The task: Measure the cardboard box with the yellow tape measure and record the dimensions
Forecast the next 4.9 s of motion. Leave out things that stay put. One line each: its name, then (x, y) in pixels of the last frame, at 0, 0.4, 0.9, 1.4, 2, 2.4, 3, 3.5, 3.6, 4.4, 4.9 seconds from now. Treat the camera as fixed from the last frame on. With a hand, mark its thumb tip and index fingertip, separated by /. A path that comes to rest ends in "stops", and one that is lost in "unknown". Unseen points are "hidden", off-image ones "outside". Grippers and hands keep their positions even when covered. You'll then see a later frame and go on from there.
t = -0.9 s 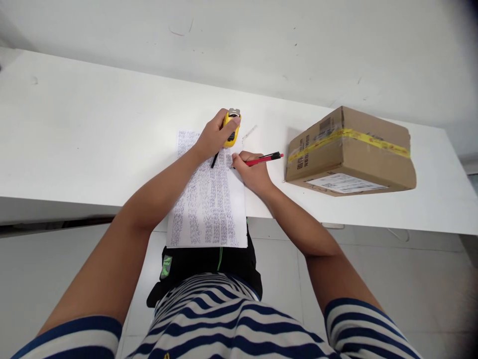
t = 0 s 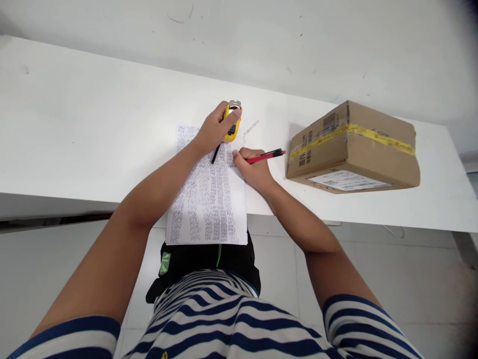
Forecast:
yellow tape measure: (232, 121) (233, 121) (221, 127) (207, 88) (267, 101) (335, 299) (299, 286) (423, 293) (457, 297) outside outside
red and black pen: (263, 157) (263, 156) (258, 161) (233, 155) stops
cardboard box with yellow tape: (353, 149) (353, 149) (353, 149) (353, 149) (353, 149) (353, 149) (372, 158) (449, 256) outside stops
left hand: (239, 109)/(233, 120) (239, 109)/(234, 121) (237, 110)/(231, 118) (220, 90)/(207, 66) (300, 125)/(274, 36) outside/(372, 309) (331, 169)/(380, 127) (382, 240)/(389, 200) outside/(432, 225) (319, 136)/(288, 133) (320, 142)/(296, 124)
right hand: (230, 150)/(247, 166) (229, 151)/(248, 166) (237, 139)/(233, 152) (281, 226)/(286, 205) (282, 289)/(311, 285) (277, 257)/(352, 301) (286, 284)/(304, 284) (390, 295)/(435, 275) (422, 307)/(467, 270) outside/(461, 221) (476, 236)/(445, 209)

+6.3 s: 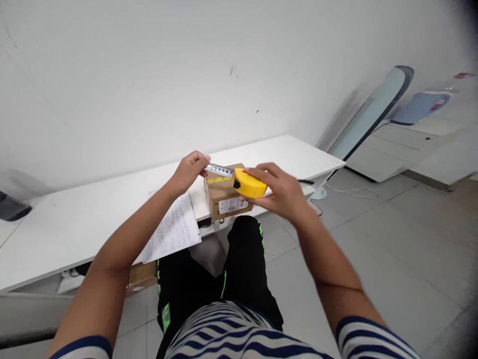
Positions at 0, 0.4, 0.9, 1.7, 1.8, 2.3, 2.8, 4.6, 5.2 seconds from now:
yellow tape measure: (249, 183) (243, 217) (253, 200) (253, 198) (253, 197) (253, 195) (255, 199) (253, 196) (225, 150)
cardboard box with yellow tape: (227, 191) (227, 191) (227, 191) (227, 191) (227, 191) (227, 191) (227, 191) (216, 182) (214, 169)
left hand: (212, 157)/(206, 165) (229, 153)/(226, 149) (234, 161)/(222, 167) (231, 161)/(226, 163) (231, 162)/(226, 165) (232, 162)/(221, 168) (233, 160)/(222, 170) (215, 202)/(195, 179) (209, 156)/(196, 168)
right hand: (239, 197)/(242, 172) (236, 223)/(250, 209) (245, 206)/(256, 197) (244, 203)/(256, 192) (244, 204)/(257, 191) (244, 201)/(256, 191) (246, 205)/(257, 197) (242, 200)/(259, 197) (218, 164)/(218, 137)

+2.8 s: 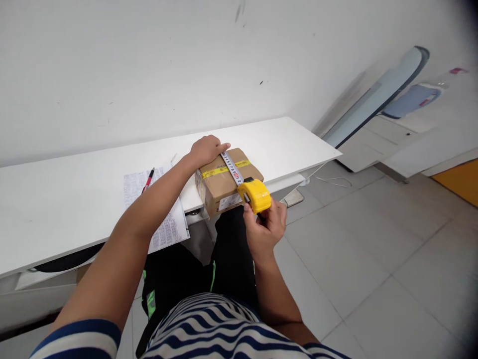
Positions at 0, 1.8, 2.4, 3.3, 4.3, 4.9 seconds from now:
yellow tape measure: (255, 194) (254, 192) (227, 132) (244, 134) (106, 160) (135, 164)
red and black pen: (148, 181) (148, 181) (148, 181) (148, 181) (148, 181) (153, 189)
cardboard box with yellow tape: (227, 181) (208, 171) (210, 157) stops
left hand: (230, 145)/(216, 155) (206, 195)/(182, 166) (206, 140)/(186, 155) (190, 154)/(172, 165) (115, 165)/(118, 164) (120, 160)/(118, 166)
right hand: (246, 204)/(259, 194) (241, 198)/(258, 192) (216, 151)/(218, 112) (241, 146)/(238, 117) (122, 174)/(118, 157) (163, 182)/(154, 183)

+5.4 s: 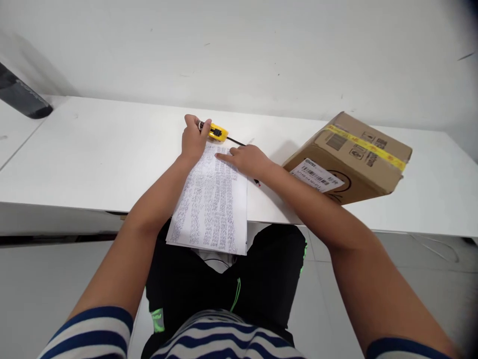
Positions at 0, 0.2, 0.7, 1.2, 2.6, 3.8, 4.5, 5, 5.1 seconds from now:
red and black pen: (252, 178) (236, 169) (233, 182) (264, 179) (260, 179) (256, 181) (254, 184) (259, 201) (283, 212)
left hand: (209, 119)/(198, 122) (210, 118)/(198, 119) (207, 119)/(198, 122) (211, 124)/(204, 126) (217, 122)/(205, 128) (213, 123)/(206, 126) (213, 123)/(205, 128) (212, 114)/(205, 110) (216, 111)/(211, 100)
right hand: (237, 159)/(218, 154) (231, 154)/(229, 140) (225, 161)/(216, 157) (242, 162)/(237, 173) (237, 169)/(242, 182) (242, 168)/(250, 182) (242, 163)/(239, 167) (236, 170)/(224, 156) (237, 169)/(225, 153)

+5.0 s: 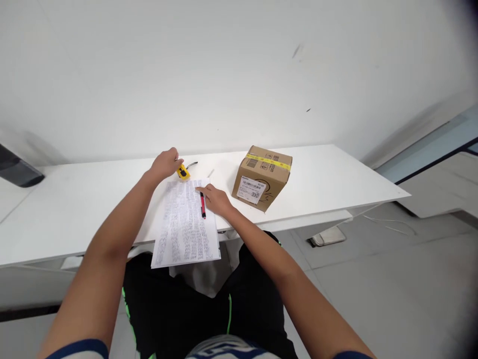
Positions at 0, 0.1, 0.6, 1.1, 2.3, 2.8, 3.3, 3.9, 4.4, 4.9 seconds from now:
yellow tape measure: (183, 172) (183, 169) (206, 173) (389, 207) (404, 189) (338, 173) (338, 172) (277, 216) (241, 206) (250, 210)
red and black pen: (202, 203) (212, 205) stops
left hand: (181, 163)/(176, 162) (182, 161)/(177, 156) (207, 150)/(197, 133) (217, 101)/(207, 100) (276, 161)/(261, 154) (274, 160)/(261, 155) (267, 161)/(264, 165) (294, 133)/(294, 122) (298, 138)/(295, 136) (306, 138)/(296, 143)
right hand: (207, 197)/(197, 189) (208, 197)/(197, 187) (196, 196)/(222, 161) (371, 214)/(371, 198) (399, 193)/(408, 176) (335, 179)/(347, 160) (328, 181)/(341, 163) (277, 223)/(304, 228) (240, 205)/(261, 190) (248, 207)/(271, 194)

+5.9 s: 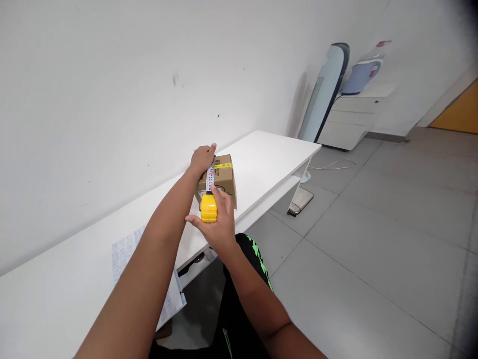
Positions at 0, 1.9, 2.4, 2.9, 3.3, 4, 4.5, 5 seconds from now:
yellow tape measure: (208, 207) (208, 182) (215, 170) (208, 166) (130, 245) (143, 232) (160, 231) (224, 214)
cardboard box with yellow tape: (218, 181) (218, 181) (190, 201) (181, 213) (181, 213) (186, 200) (193, 214) (193, 214)
left hand: (220, 143)/(211, 156) (218, 153)/(214, 163) (160, 180)/(160, 189) (144, 189)/(151, 202) (101, 227)/(144, 228) (123, 217)/(147, 222) (139, 212)/(169, 216) (188, 229)/(187, 236)
right hand: (182, 217)/(205, 186) (196, 179)/(204, 172) (217, 161)/(218, 165) (219, 153)/(203, 165) (114, 255)/(120, 224) (195, 205)/(203, 179) (178, 248)/(169, 201) (220, 229)/(217, 193)

